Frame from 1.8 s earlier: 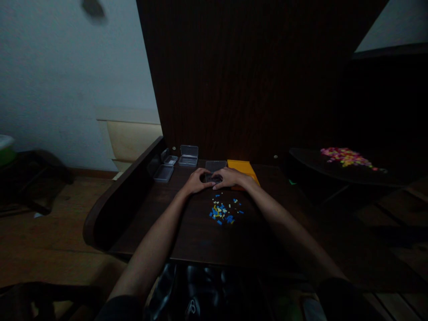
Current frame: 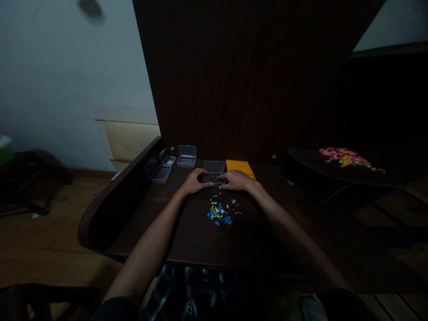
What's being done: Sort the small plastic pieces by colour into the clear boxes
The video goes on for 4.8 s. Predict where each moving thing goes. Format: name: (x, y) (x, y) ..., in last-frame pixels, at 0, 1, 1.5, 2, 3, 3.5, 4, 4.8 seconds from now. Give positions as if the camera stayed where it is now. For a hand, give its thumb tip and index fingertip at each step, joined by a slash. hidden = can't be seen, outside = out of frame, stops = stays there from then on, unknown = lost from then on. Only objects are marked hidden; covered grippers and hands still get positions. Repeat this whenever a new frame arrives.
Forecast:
small brown plastic piece: hidden hidden (207, 204) (208, 203) (214, 176) (220, 177) hidden hidden
right hand: (220, 188)/(216, 178) (216, 196)/(214, 191) (210, 204)/(206, 203) (211, 204)/(207, 202) (216, 177)/(212, 177) (222, 179)/(218, 178) stops

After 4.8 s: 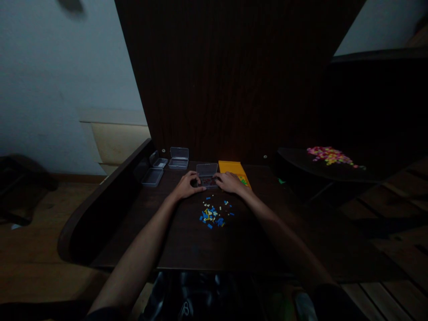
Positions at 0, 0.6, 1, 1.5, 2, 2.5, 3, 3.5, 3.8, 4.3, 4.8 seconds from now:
small brown plastic piece: hidden hidden hidden hidden hidden hidden (225, 204) (222, 203) (223, 189) (204, 179) (202, 180)
left hand: (206, 189)/(199, 185) (205, 190)/(201, 182) (205, 189)/(201, 178) (205, 189)/(202, 178) (205, 189)/(201, 178) (205, 189)/(201, 178) (206, 188)/(202, 179) (205, 188)/(201, 178) (205, 188)/(200, 175) stops
right hand: (216, 181)/(213, 177) (216, 181)/(214, 177) (216, 181)/(213, 177) (215, 181)/(215, 178) (224, 194)/(222, 195) (229, 210)/(228, 206) (226, 207)/(224, 207) (224, 205)/(221, 205) (224, 191)/(221, 192) (206, 181)/(206, 184) (205, 183)/(204, 184)

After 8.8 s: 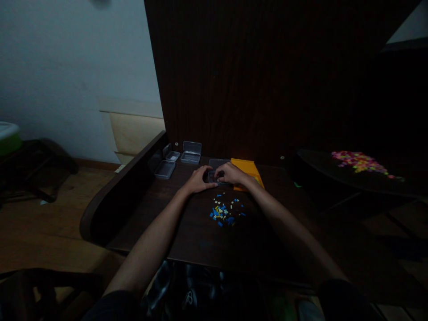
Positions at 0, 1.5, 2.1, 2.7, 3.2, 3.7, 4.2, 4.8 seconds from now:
right hand: (219, 180)/(214, 179) (225, 178)/(215, 176) (225, 180)/(217, 178) (237, 219)/(239, 217) (244, 218)/(240, 215) (245, 210)/(240, 210) (242, 210)/(236, 206) (240, 209)/(237, 207)

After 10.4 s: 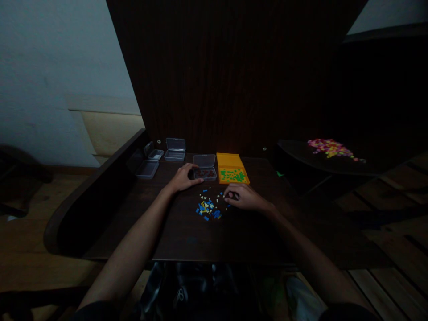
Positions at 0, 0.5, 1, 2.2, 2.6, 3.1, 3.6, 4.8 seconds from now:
small brown plastic piece: hidden (223, 198) (224, 196) (221, 190) (215, 181) (204, 171) stops
right hand: (226, 199)/(225, 198) (223, 198)/(224, 198) (225, 197)/(224, 198) (224, 192)/(223, 193) (218, 182)/(215, 183) (204, 173)/(203, 173) stops

